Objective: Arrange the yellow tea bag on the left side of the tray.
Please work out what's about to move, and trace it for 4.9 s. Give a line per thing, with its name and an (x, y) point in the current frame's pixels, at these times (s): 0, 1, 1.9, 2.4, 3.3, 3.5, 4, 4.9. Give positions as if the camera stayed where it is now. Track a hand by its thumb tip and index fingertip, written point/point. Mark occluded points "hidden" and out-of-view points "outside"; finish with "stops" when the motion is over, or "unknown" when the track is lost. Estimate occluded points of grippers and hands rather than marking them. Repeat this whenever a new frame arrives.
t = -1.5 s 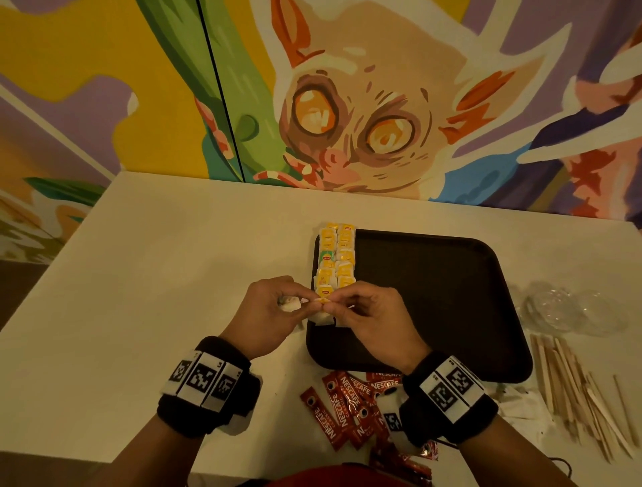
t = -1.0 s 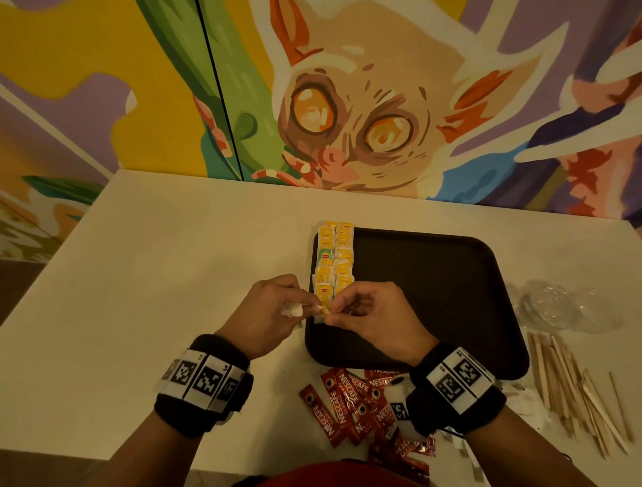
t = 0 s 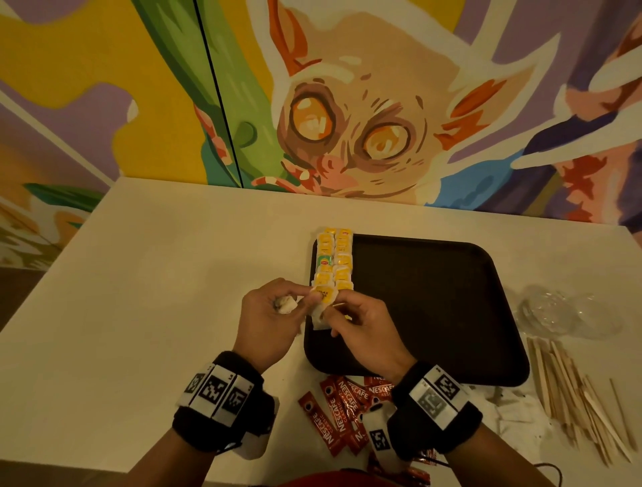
yellow tea bag: (324, 300) (320, 322) hidden hidden (324, 330) stops
yellow tea bag: hidden hidden (300, 339) (328, 330) (332, 318) (343, 325) (347, 309) (341, 329)
bunch of yellow tea bags: (286, 303) (285, 327) (296, 320) (292, 311) (299, 312) (306, 316) (299, 305) (300, 324)
left hand: (316, 294)/(316, 290) (282, 298)/(301, 314) (291, 292)/(320, 311) (328, 304)/(333, 309) (327, 314)/(329, 310) (337, 321)/(341, 313) (340, 299)/(343, 289) (321, 323)/(320, 314)
right hand: (323, 306)/(315, 304) (326, 325)/(327, 318) (306, 334)/(305, 327) (336, 327)/(334, 317) (355, 314)/(351, 312) (351, 308)/(348, 306) (348, 304)/(339, 300) (342, 328)/(345, 337)

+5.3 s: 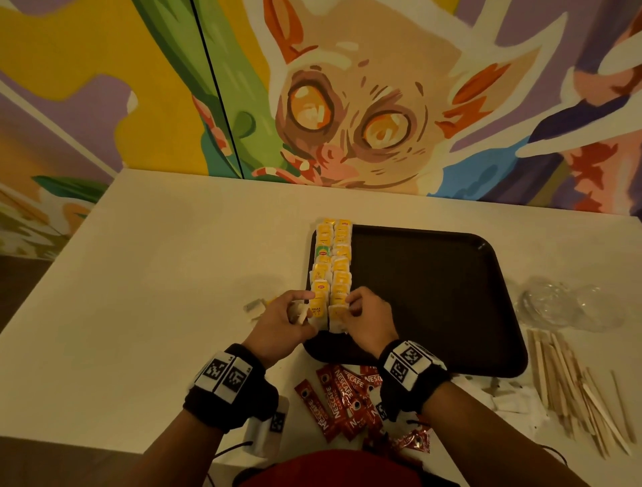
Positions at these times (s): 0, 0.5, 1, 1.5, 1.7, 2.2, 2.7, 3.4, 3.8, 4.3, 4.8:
yellow tea bag: hidden (308, 308) (321, 296) (313, 315) (313, 328) (317, 328) hidden hidden hidden (315, 330) (315, 330)
yellow tea bag: hidden hidden hidden hidden hidden hidden hidden (280, 309) (286, 306) (305, 313) (319, 305)
small pile of yellow tea bags: (256, 307) (256, 307) (256, 307) (256, 307) (256, 307) (256, 307) (241, 304) (214, 298) (212, 288) (214, 295) (247, 308)
left hand: (315, 330)/(315, 296) (322, 316)/(324, 294) (313, 291)/(316, 289) (298, 303)/(302, 302) (275, 306)/(280, 308) (271, 319)/(256, 287) (248, 317)/(250, 316) (241, 302)/(249, 306) (277, 292)/(283, 295) (296, 288)/(296, 290) (314, 296)/(316, 297)
right hand: (339, 308)/(345, 301) (316, 308)/(311, 305) (317, 301)/(318, 303) (312, 320)/(311, 319) (319, 331)/(320, 332) (318, 328)/(323, 314) (288, 315)/(282, 296) (265, 314)/(269, 303) (278, 316)/(279, 290) (305, 303)/(304, 292) (327, 303)/(325, 295)

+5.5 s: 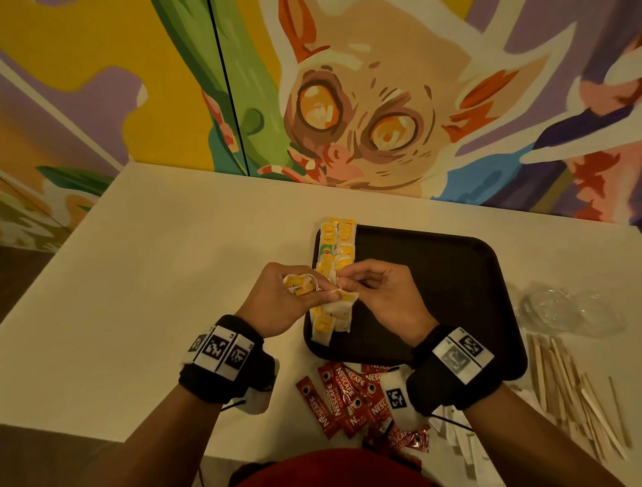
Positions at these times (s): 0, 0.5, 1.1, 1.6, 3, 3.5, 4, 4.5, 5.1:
yellow tea bag: (342, 300) (334, 293) (341, 327) (342, 322) (339, 305) (339, 302) hidden hidden hidden
yellow tea bag: hidden hidden hidden hidden hidden hidden (292, 304) (310, 288) (313, 291)
small pile of yellow tea bags: (299, 284) (297, 284) (312, 319) (309, 318) (303, 311) (286, 298) (280, 300) (274, 302) (284, 290)
left hand: (334, 293)/(332, 288) (326, 283)/(324, 282) (328, 335)/(323, 309) (327, 326)/(315, 313) (321, 319)/(304, 316) (315, 304)/(296, 297) (314, 318)/(312, 298) (291, 297)/(298, 303) (307, 284)/(313, 287)
right hand: (340, 286)/(339, 273) (338, 292)/(334, 290) (342, 329)/(342, 329) (335, 335)/(350, 315) (334, 314)/(348, 296) (338, 312)/(353, 281) (295, 297)/(291, 294) (319, 279)/(314, 274) (323, 292)/(319, 289)

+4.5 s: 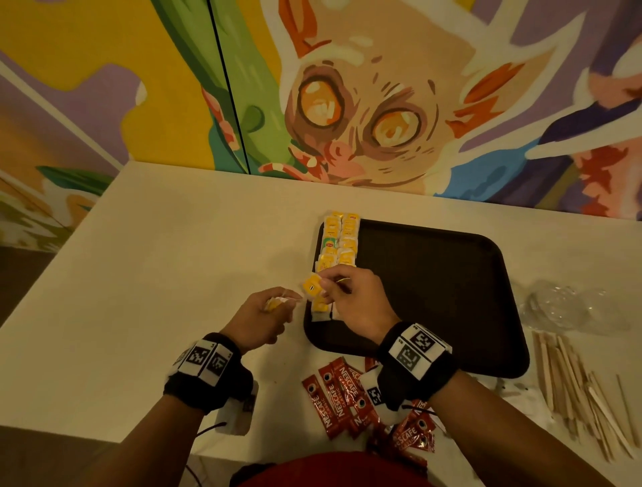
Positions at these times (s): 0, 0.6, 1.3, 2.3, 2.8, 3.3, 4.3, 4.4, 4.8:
yellow tea bag: (313, 287) (316, 291) (327, 289) (320, 319) stops
small pile of yellow tea bags: (277, 302) (287, 290) (285, 288) (266, 298) (278, 304) (287, 305) (286, 307) (278, 303) (288, 290)
left hand: (293, 297)/(300, 303) (310, 284)/(316, 286) (320, 285)/(324, 279) (290, 283)/(292, 291) (302, 296)/(300, 289) (316, 309)/(309, 280) (314, 308)/(311, 308) (312, 303)/(308, 295) (317, 290)/(320, 290)
right hand: (322, 279)/(317, 273) (327, 292)/(322, 289) (327, 285)/(321, 279) (325, 321)/(326, 316) (325, 318)/(334, 303) (309, 292)/(305, 285) (321, 284)/(320, 278) (323, 285)/(322, 278) (326, 294)/(325, 290)

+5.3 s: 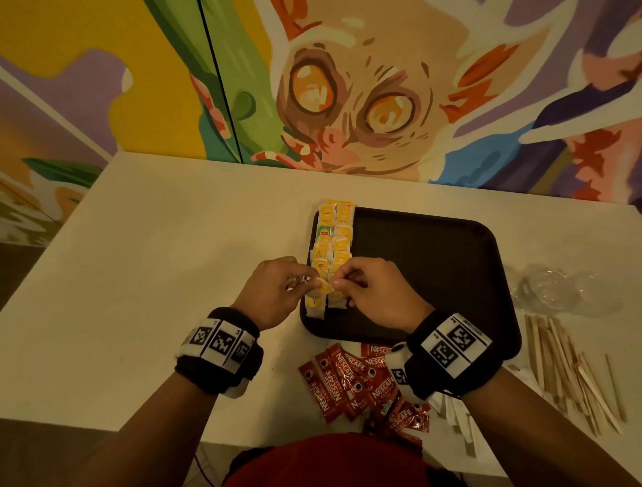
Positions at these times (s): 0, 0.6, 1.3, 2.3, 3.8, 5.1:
yellow tea bag: (323, 285) (333, 295) (334, 273) (338, 300) hidden (337, 299)
yellow tea bag: hidden hidden hidden hidden (311, 290) (326, 251)
small pile of yellow tea bags: (295, 282) (296, 285) (298, 273) (294, 300) (294, 297) hidden
left hand: (319, 278)/(321, 277) (327, 287)/(332, 280) (325, 264)/(324, 263) (314, 301)/(305, 296) (318, 322)/(314, 281) (299, 266)/(306, 255)
right hand: (333, 279)/(330, 280) (340, 272)/(330, 270) (337, 278)/(328, 271) (338, 304)/(346, 291) (291, 299)/(290, 292) (333, 255)/(335, 253)

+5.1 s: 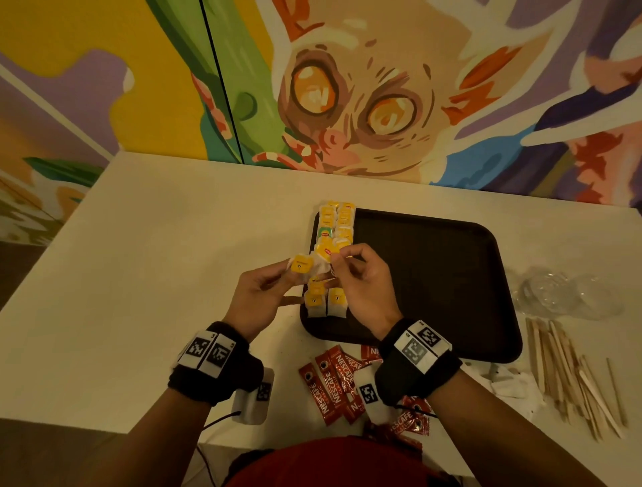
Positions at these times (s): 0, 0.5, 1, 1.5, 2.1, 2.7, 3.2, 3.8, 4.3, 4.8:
yellow tea bag: (327, 253) (325, 265) (324, 273) (330, 281) (320, 283) (314, 312) stops
yellow tea bag: (300, 266) (281, 268) (289, 269) (287, 275) (284, 282) (269, 291) (286, 293) (301, 283) (305, 291) (313, 287)
left hand: (299, 268)/(307, 257) (287, 286)/(304, 257) (319, 264)/(319, 264) (331, 280)/(333, 277) (314, 273)/(313, 270) (296, 279)/(296, 282) (308, 301)/(303, 274) (307, 286)/(315, 268) (314, 293)/(308, 284) (319, 288)/(325, 284)
right hand: (334, 257)/(336, 255) (337, 269)/(337, 261) (337, 274)/(335, 264) (335, 260)/(331, 247) (321, 289)/(315, 285) (309, 319)/(314, 316) (317, 317)/(327, 305) (310, 286)/(307, 280) (319, 297)/(323, 292) (328, 291)/(325, 290)

